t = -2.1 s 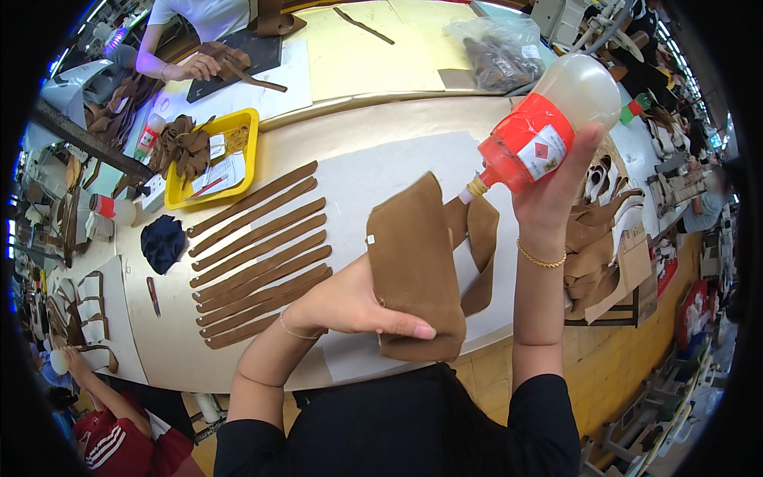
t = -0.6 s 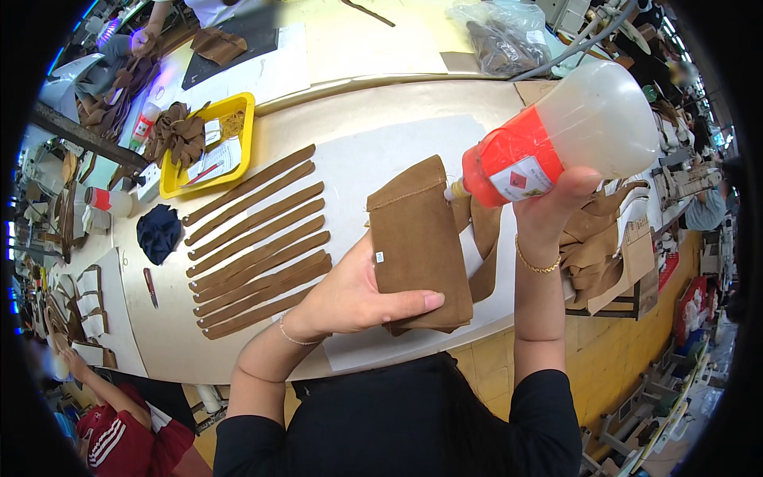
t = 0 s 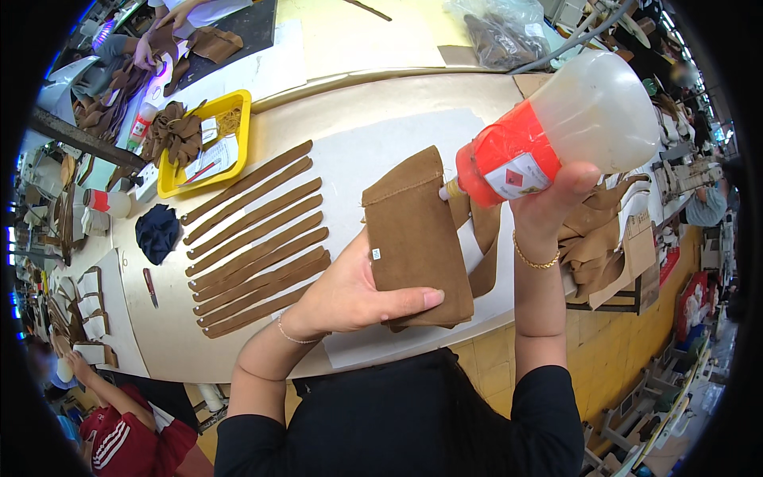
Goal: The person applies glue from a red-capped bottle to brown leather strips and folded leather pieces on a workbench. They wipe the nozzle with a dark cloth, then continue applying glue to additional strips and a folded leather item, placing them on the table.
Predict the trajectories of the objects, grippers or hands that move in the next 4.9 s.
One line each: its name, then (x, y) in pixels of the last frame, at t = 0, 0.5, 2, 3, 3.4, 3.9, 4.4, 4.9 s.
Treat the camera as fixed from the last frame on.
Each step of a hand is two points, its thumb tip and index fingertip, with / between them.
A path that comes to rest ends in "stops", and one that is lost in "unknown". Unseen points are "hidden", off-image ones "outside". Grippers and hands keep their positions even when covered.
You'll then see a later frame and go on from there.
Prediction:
red-capped glue bottle: (558, 134) (553, 136) (578, 140) (521, 98) (536, 132) (537, 157) (511, 182) (503, 195)
wide brown leather loop: (417, 238) (416, 238) (415, 195) (415, 230) (414, 227) (414, 227) (416, 233) (418, 196)
left hand: (443, 296)/(428, 215) (441, 297)/(430, 218) (433, 217)/(425, 174) (434, 262)/(430, 206) (431, 256)/(429, 204) (433, 247)/(432, 197) (428, 233)/(431, 193) (375, 148)/(392, 148)
right hand: (583, 171)/(554, 102) (585, 183)/(553, 98) (631, 145)/(557, 113) (545, 96)/(495, 87) (559, 142)/(502, 116) (558, 190)/(500, 131) (476, 272)/(471, 166) (544, 161)/(472, 185)

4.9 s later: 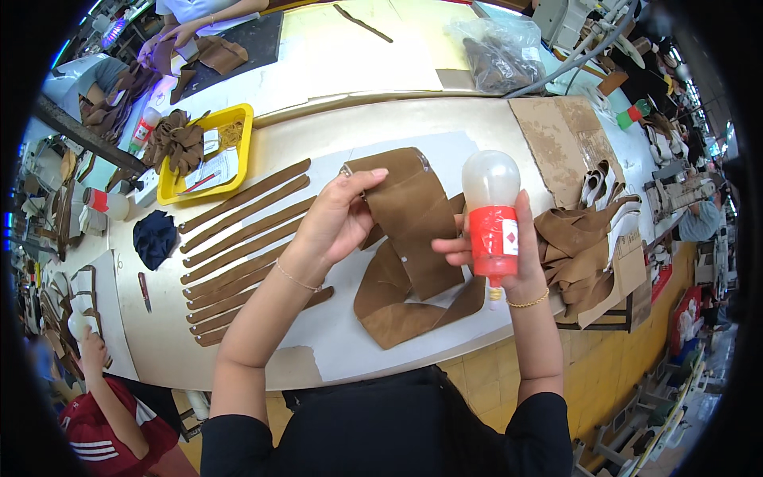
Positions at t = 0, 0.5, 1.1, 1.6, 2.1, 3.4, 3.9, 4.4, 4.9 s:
red-capped glue bottle: (492, 218) (484, 215) (527, 132) (508, 111) (493, 124) (516, 197) (578, 165) (564, 70) (547, 84)
wide brown leather loop: (411, 218) (412, 234) (393, 241) (390, 246) (387, 243) (381, 228) (416, 178) (428, 205) (419, 214)
left hand: (372, 171)/(388, 171) (396, 196)/(421, 198) (414, 276)/(414, 226) (419, 290)/(416, 231) (418, 287)/(415, 228) (416, 268)/(411, 218) (429, 239)/(418, 172) (442, 260)/(433, 178) (433, 273)/(430, 187)
right hand: (533, 186)/(463, 209) (523, 179)/(453, 213) (563, 132)/(513, 113) (530, 113)/(491, 92) (482, 157)/(472, 105) (533, 225)/(487, 176) (632, 157)/(550, 142) (623, 77)/(570, 43) (590, 89)/(545, 53)

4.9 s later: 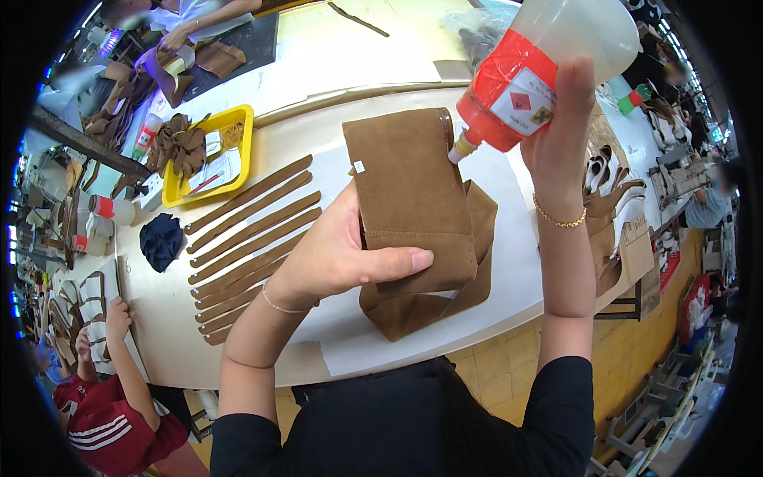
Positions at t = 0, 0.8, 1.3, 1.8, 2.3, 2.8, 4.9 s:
red-capped glue bottle: (539, 66) (562, 137) (574, 162) (544, 158) (551, 172) (548, 182) (520, 144)
wide brown leather loop: (411, 200) (400, 191) (317, 40) (301, 73) (314, 86) (314, 86) (317, 94)
left hand: (431, 260)/(426, 175) (418, 238)/(415, 168) outside (316, 83)/(316, 82) (380, 175)/(374, 152) (412, 254)/(409, 225) (305, 71)/(303, 80)
right hand: (583, 68)/(536, 35) (593, 170)/(546, 108) (606, 167)/(560, 143) (582, 162)/(538, 146) (586, 172)/(540, 156) (583, 179)/(538, 171) (553, 185)/(517, 200)

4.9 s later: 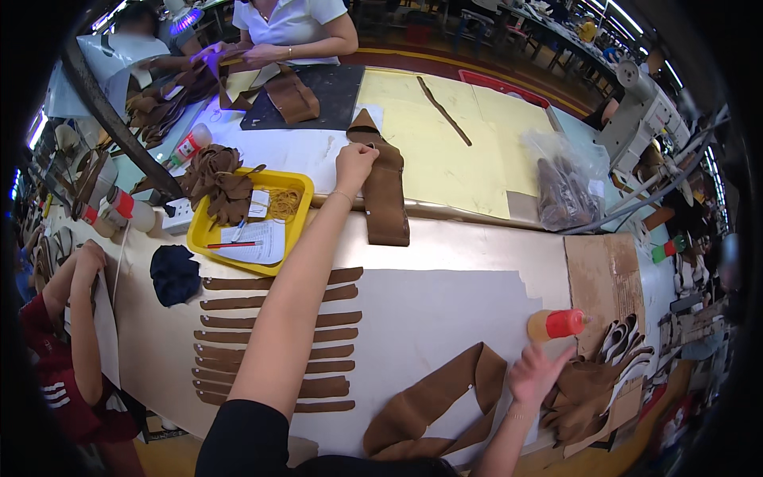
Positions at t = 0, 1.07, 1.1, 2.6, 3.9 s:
wide brown leather loop: (383, 181) (396, 182) (396, 180) (363, 182) (399, 173)
left hand: (379, 150)/(372, 157) (389, 167)/(382, 175) (386, 165)/(378, 174) (250, 122)/(263, 118) (310, 67)/(339, 67)
right hand: (576, 351)/(542, 364) (404, 107)/(405, 107) (408, 104)/(408, 106) (483, 183)/(463, 160) (467, 169)/(454, 180)

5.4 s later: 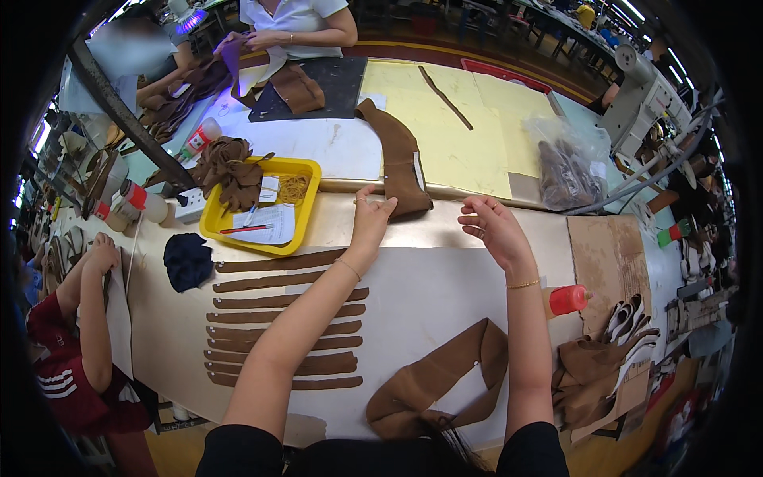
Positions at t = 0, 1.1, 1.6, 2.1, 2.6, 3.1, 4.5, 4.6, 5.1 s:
wide brown leather loop: (399, 161) (468, 96) (493, 137) (426, 156) (367, 182) (375, 180) (358, 160) (358, 170) (379, 199)
right hand: (475, 198)/(466, 204) (475, 229)/(483, 187) (523, 240)/(515, 209) (491, 272)/(497, 276) (406, 238)/(421, 243) (426, 231)/(440, 228) (404, 238)/(410, 233) (410, 242)/(418, 242) (423, 242)/(437, 252)

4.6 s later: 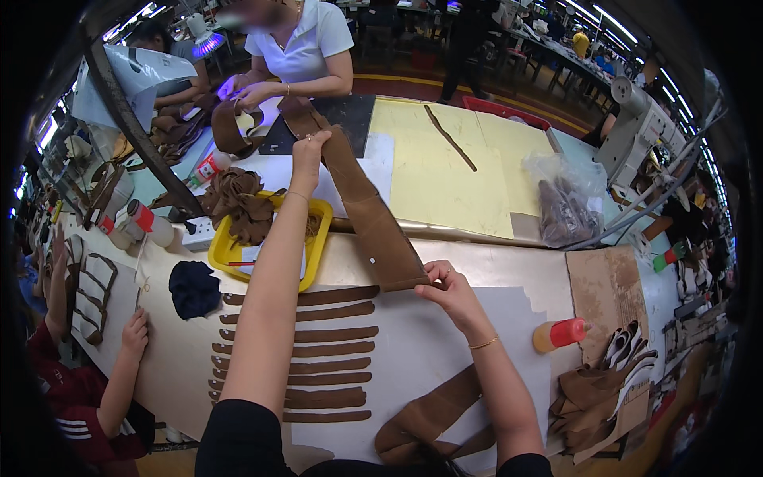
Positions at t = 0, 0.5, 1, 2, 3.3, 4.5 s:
wide brown leather loop: (370, 211) (386, 239) (390, 233) stops
dark navy cloth: (194, 289) (194, 289) (194, 289) (284, 297) (448, 231) (466, 243)
left hand: (326, 131)/(329, 135) (341, 173)/(328, 159) (296, 181)/(295, 168) (280, 299)/(268, 262) (181, 291)/(177, 285) (182, 286)/(177, 281)
right hand: (419, 283)/(426, 283) (429, 282)/(443, 291) (453, 284)/(473, 261) (299, 339)/(299, 270) (458, 223)/(454, 224) (477, 241)/(472, 231)

